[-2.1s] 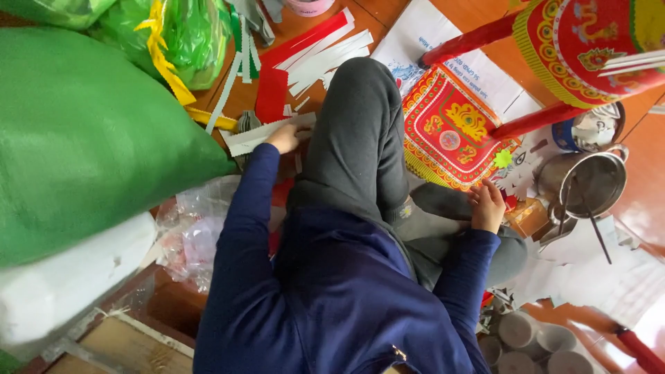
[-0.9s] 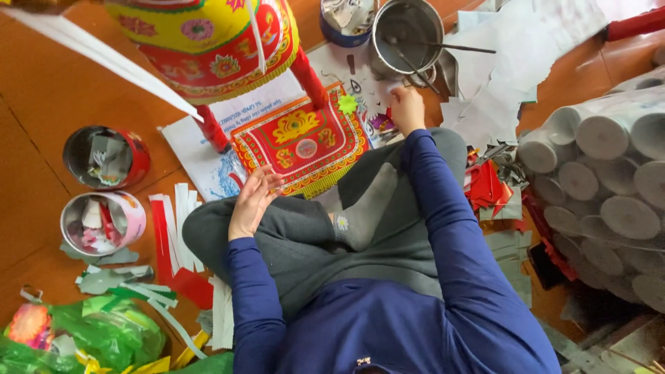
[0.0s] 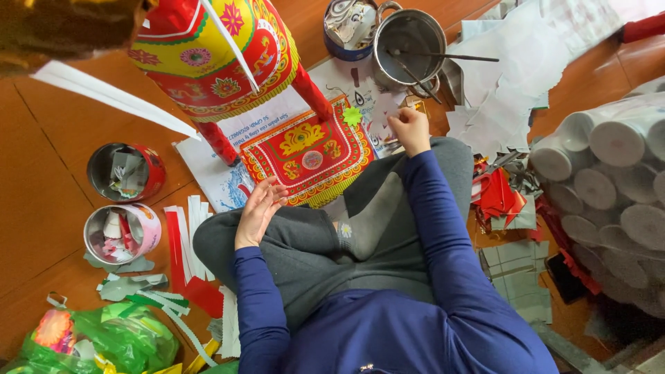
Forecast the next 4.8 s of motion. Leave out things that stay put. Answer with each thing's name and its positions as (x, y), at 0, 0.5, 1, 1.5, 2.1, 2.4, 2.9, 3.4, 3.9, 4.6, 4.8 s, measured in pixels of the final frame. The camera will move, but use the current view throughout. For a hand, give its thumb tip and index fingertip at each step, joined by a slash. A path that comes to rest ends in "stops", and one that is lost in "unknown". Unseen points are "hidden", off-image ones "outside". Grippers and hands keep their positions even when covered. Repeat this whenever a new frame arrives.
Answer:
white jagged paper cutout: hidden hidden hidden hidden (354, 108) (319, 191) (304, 201) (302, 204) (361, 152) (413, 114) (373, 134)
white jagged paper cutout: hidden hidden hidden hidden hidden hidden hidden (293, 197) (285, 199) (362, 115) hidden
left hand: (271, 191)/(274, 176) (281, 206)/(280, 188) (288, 201)/(289, 184) (286, 203)/(288, 188) (286, 207)/(285, 190) (330, 197)/(323, 178) (320, 200)/(316, 199) (316, 204)/(302, 201) (303, 200)/(294, 192) (372, 124)/(357, 114) (373, 145)/(366, 117)
right hand: (385, 121)/(389, 121) (472, 119)/(503, 115) (406, 116)/(404, 114) (383, 112)/(383, 96) (362, 116)/(365, 102) (329, 194)/(331, 171) (317, 215)/(313, 190) (323, 199)/(316, 185) (363, 147)/(361, 140) (412, 128)/(418, 122) (377, 146)/(380, 138)

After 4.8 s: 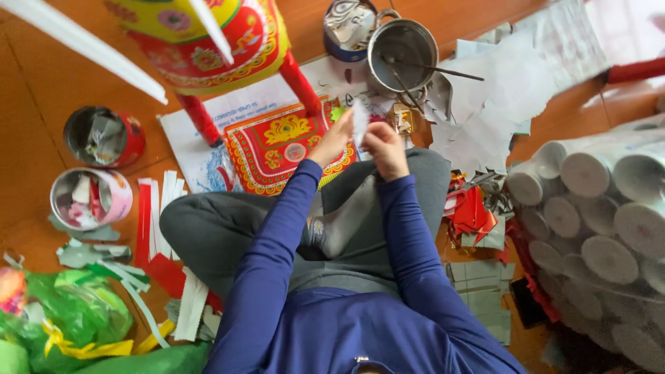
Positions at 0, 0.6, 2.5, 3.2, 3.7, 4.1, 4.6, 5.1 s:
white jagged paper cutout: (359, 122) (308, 142) hidden hidden hidden hidden hidden hidden
left hand: (359, 134)/(356, 107) (314, 139)/(308, 130) unknown
right hand: (362, 134)/(366, 127) (323, 148)/(322, 135) unknown

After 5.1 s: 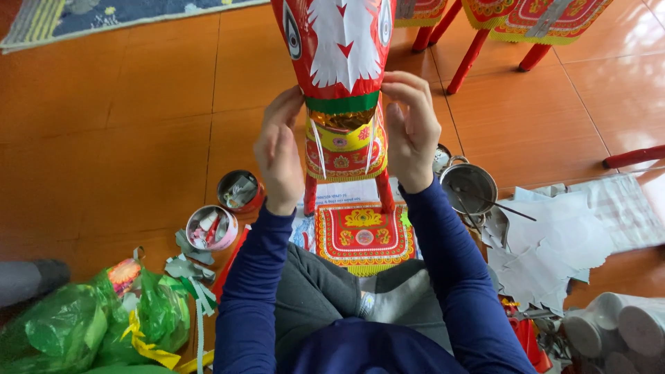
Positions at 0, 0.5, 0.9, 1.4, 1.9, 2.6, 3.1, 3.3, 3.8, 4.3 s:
red and yellow paper horse: (341, 99) (341, 99) (341, 99) (341, 99) (341, 99) (326, 51) (327, 50) (328, 74) (317, 151) (315, 193)
clear pen with blue end: hidden hidden hidden hidden (430, 190) outside outside outside outside (540, 38)
left hand: (286, 125)/(300, 94) (272, 149)/(277, 139) (282, 177)/(283, 169) (293, 166)/(291, 155) (330, 97)/(289, 45) (330, 71)/(298, 28) (340, 79)/(300, 29) (331, 132)/(302, 73) (326, 241)/(295, 154) (326, 271)/(294, 177)
right hand: (393, 100)/(382, 82) (414, 193)/(417, 198) (437, 245)/(438, 243) (424, 243)/(423, 249) (435, 195)/(441, 191) outside outside outside outside outside

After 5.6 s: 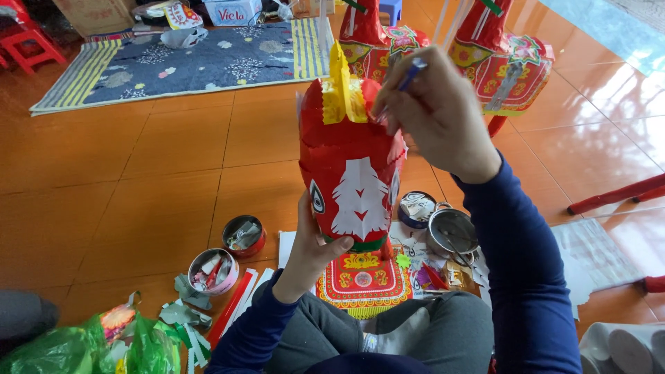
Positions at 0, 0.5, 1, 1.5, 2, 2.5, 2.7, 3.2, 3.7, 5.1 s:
red and yellow paper horse: (353, 175) (349, 177) (348, 173) (351, 173) (348, 180) (355, 162) (360, 156) (355, 143) (349, 146) (316, 175)
clear pen with blue end: (401, 87) (287, 69) (288, 41) (304, 46) (311, 102) (366, 72) (444, 76) (414, 93) (440, 172) hidden
left hand: (351, 238)/(326, 185) (356, 231)/(326, 180) (356, 230)/(328, 181) (359, 231)/(334, 182) (358, 235)/(333, 184) (361, 233)/(330, 183) (359, 231)/(329, 179) (354, 202)/(325, 159) (340, 139)/(321, 109) (310, 238)/(304, 228)
right hand: (391, 91)/(399, 88) (279, 90)/(289, 78) (287, 63)/(294, 43) (297, 69)/(312, 50) (303, 120)/(323, 109) (356, 71)/(356, 65) (437, 63)/(451, 60) (411, 87)/(418, 89) (447, 174)/(445, 168) (369, 241)/(379, 223)

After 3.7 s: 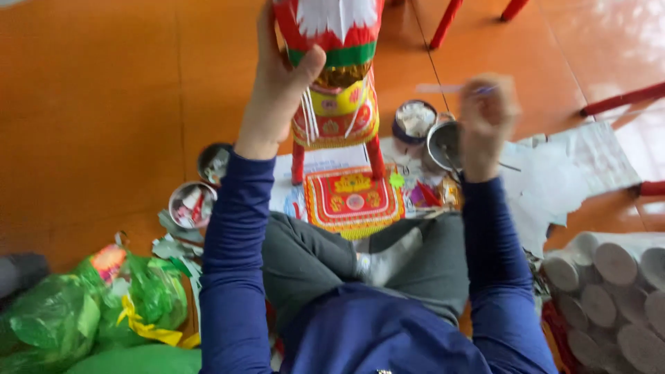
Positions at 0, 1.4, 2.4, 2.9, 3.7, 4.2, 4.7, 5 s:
red and yellow paper horse: (332, 62) (292, 95) (331, 90) stops
clear pen with blue end: (457, 89) hidden (390, 186) stops
red folded paper ear: (428, 194) (428, 194) (380, 196) (370, 204) (371, 211) (350, 194) (346, 189) (342, 185)
thin dark glue applicator stick: (457, 171) (457, 171) (457, 171) (457, 171) (457, 171) (447, 156) (429, 166) (418, 166)
left hand: (317, 56)/outside (297, 164)/(290, 153) (377, 196)/(377, 192) (364, 204)/(366, 201) (364, 210)/(366, 208) (350, 196)/(356, 199) (352, 203)/(352, 193) (349, 199)/(346, 185)
right hand: (468, 93)/(468, 86) (362, 164)/(374, 143) (378, 210)/(382, 201) (376, 197)/(377, 193) (383, 204)/(378, 204) (451, 182)/(453, 169) (431, 186)/(430, 179) (429, 180)/(424, 171)

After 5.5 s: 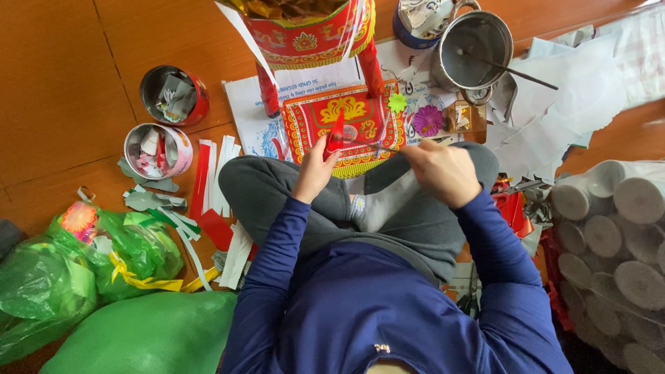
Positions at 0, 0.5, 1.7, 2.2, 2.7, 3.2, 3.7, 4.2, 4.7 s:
red folded paper ear: (335, 136) (349, 146) (354, 143) (348, 149) (349, 150) (379, 150) (360, 148) stops
thin dark glue applicator stick: (382, 148) (502, 52) (497, 77) stops
small bamboo sliver: hidden hidden hidden (465, 124) (464, 121) (395, 142) (382, 145) (365, 148) hidden
left hand: (343, 154)/(335, 134) (356, 166)/(357, 154) (362, 168)/(359, 151) (356, 171)/(355, 158) (355, 166)/(358, 157) (383, 167)/(389, 152) (371, 168)/(369, 148) (368, 161)/(365, 145) (364, 158)/(366, 150)
right hand: (413, 155)/(405, 152) (516, 82)/(511, 68) (466, 112)/(473, 113) (471, 112)/(475, 112) (466, 123)/(472, 117) (391, 156)/(394, 138) (391, 147)/(394, 141) (361, 148)/(371, 140) (358, 150)/(366, 148)

